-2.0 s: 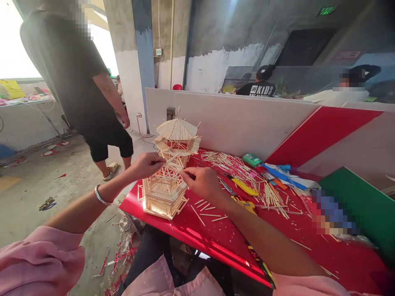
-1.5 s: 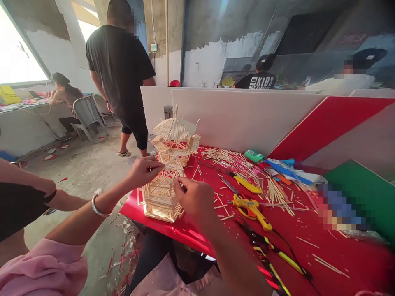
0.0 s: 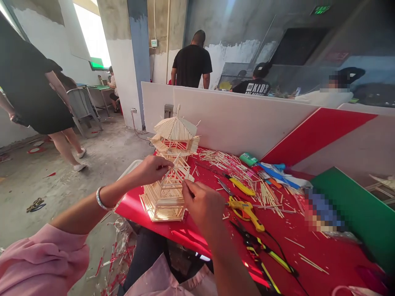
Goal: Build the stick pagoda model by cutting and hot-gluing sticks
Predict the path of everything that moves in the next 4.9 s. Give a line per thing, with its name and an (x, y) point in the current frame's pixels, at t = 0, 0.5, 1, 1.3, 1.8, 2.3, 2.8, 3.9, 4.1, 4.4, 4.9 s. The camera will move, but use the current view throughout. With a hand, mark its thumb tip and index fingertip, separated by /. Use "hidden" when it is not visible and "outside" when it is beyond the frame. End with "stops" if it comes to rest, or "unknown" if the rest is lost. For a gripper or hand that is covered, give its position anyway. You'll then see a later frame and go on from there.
short wooden stick: (180, 174) (179, 174) (180, 175) (180, 175) (180, 175) (180, 174) (187, 178) (236, 211) (232, 210) (223, 205) (224, 203)
black and yellow cutting pliers: (254, 247) (254, 247) (254, 247) (254, 247) (254, 247) (254, 247) (254, 247) (254, 247) (253, 248) (260, 264) (262, 244)
left hand: (166, 167)/(173, 170) (166, 169)/(166, 180) (167, 169)/(168, 179) (167, 169)/(170, 177) (169, 169)/(172, 176) (169, 169)/(172, 176) (171, 171)/(177, 166) (239, 216)/(235, 223) (234, 214)/(229, 222) (225, 209)/(221, 218) (227, 209)/(222, 217)
right hand: (187, 182)/(184, 186) (186, 183)/(183, 182) (187, 183)/(185, 185) (187, 183)/(184, 185) (187, 183)/(185, 185) (187, 183)/(184, 185) (190, 186)/(186, 186) (262, 287)/(263, 244) (279, 286)/(256, 240) (284, 290)/(260, 242) (270, 263)/(250, 247)

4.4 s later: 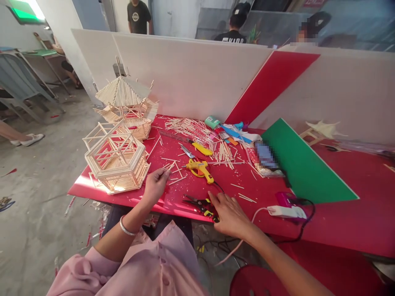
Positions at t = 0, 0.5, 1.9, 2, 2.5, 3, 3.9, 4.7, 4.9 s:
short wooden stick: (170, 167) (171, 165) (174, 172) (174, 172) (174, 172) (171, 171) (174, 174) (172, 174) (169, 172)
black and yellow cutting pliers: (205, 207) (201, 192) (186, 186) (187, 186) (186, 186) (193, 187) (190, 193) (187, 202) (184, 199)
left hand: (171, 171)/(170, 178) (172, 170)/(170, 178) (176, 175)/(172, 184) (176, 175)/(172, 184) (175, 176)/(170, 185) (172, 174)/(166, 184) (176, 177)/(173, 185) (171, 177)/(169, 187) (168, 175)/(167, 185)
right hand: (219, 220)/(208, 191) (206, 205)/(194, 197) (190, 196)/(185, 184) (191, 197)/(185, 181) (191, 198)/(183, 183) (197, 199)/(189, 179) (194, 207)/(183, 190) (193, 227)/(183, 218) (192, 220)/(183, 213)

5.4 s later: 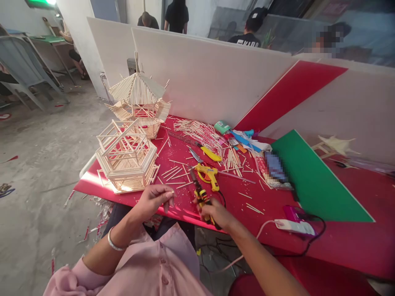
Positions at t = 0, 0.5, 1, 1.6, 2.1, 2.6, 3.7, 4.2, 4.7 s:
short wooden stick: (173, 194) (177, 188) (176, 186) (174, 186) (182, 186) (180, 185) (156, 186) (138, 182) (155, 181)
black and yellow cutting pliers: (201, 197) (189, 195) (171, 192) stops
yellow hot glue gun: (207, 174) (207, 174) (207, 173) (208, 174) (208, 175) (209, 173) (205, 182) (205, 182) (209, 175)
left hand: (174, 191)/(173, 201) (178, 189)/(178, 188) (179, 185)/(181, 184) (178, 183)/(178, 185) (185, 186)/(184, 184) (184, 185)/(182, 184) (155, 188)/(156, 188) (135, 175)/(135, 177) (153, 176)/(149, 175)
right hand: (201, 211)/(195, 205) (187, 202)/(196, 185) (213, 185)/(215, 179) (213, 183)/(215, 182) (213, 184)/(214, 185) (208, 185)/(206, 182) (159, 179)/(158, 181) (141, 188)/(140, 182) (212, 184)/(215, 179)

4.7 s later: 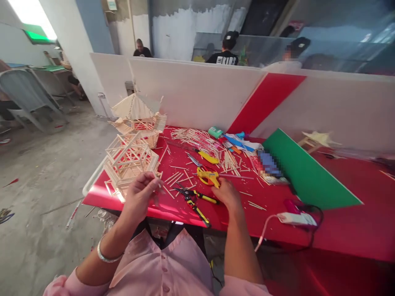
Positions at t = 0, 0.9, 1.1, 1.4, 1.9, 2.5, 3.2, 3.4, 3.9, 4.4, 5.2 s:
short wooden stick: (160, 184) (115, 150) (118, 148) (120, 148) (121, 149) (121, 149) (122, 149) (123, 150) (123, 150) (124, 144) (124, 145)
yellow hot glue gun: (209, 177) (147, 137) (150, 135) (149, 136) (149, 137) (149, 136) (150, 137) (152, 138) (156, 140) (162, 147) (169, 152)
left hand: (159, 179)/(154, 180) (101, 153)/(111, 157) (102, 151)/(111, 157) (104, 151)/(112, 158) (104, 152)/(112, 159) (105, 153)/(112, 160) (104, 153)/(111, 160) (105, 153)/(112, 160) (106, 153)/(113, 160) (110, 159)/(117, 167) (112, 161)/(120, 167)
right hand: (213, 185)/(216, 180) (152, 146)/(159, 137) (154, 145)/(160, 136) (154, 144)/(159, 136) (154, 144)/(160, 137) (153, 144)/(158, 136) (155, 145)/(160, 136) (158, 146)/(161, 138) (161, 150)/(165, 141) (167, 155)/(172, 147) (173, 160)/(177, 154)

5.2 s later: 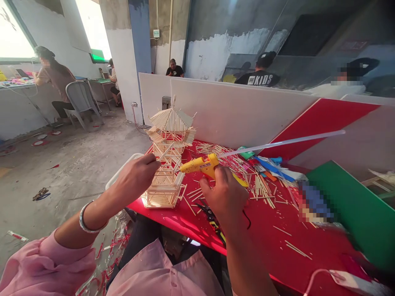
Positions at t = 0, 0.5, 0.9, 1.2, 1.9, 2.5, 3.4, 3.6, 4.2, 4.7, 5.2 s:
short wooden stick: (165, 153) (165, 151) (170, 166) (163, 165) (160, 156) (159, 157) stops
yellow hot glue gun: (202, 165) (236, 195) (236, 199) stops
left hand: (153, 165)/(158, 172) (157, 158)/(159, 161) (162, 161)/(167, 167) (156, 159)/(162, 164) (149, 159)/(151, 159) stops
right hand: (207, 174)/(211, 169) (244, 204)/(244, 203) (172, 172)/(174, 165) (166, 167)/(166, 168) (169, 160)/(177, 166) (169, 161)/(176, 166) (168, 158)/(170, 163) stops

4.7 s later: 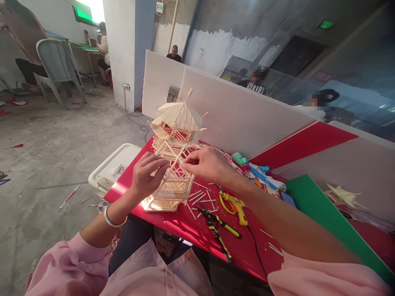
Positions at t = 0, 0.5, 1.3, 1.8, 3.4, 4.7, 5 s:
long wooden stick: hidden hidden hidden (192, 168) (192, 168) (192, 176) (201, 172)
left hand: (168, 164)/(172, 165) (168, 165)/(172, 165) (166, 165)/(170, 163) (155, 198)/(148, 189) unknown
right hand: (184, 165)/(184, 169) (185, 165)/(185, 170) (202, 156)/(207, 168) (220, 203)/(216, 204) (215, 175)/(212, 173) (187, 167)/(188, 164) (195, 164)/(195, 164)

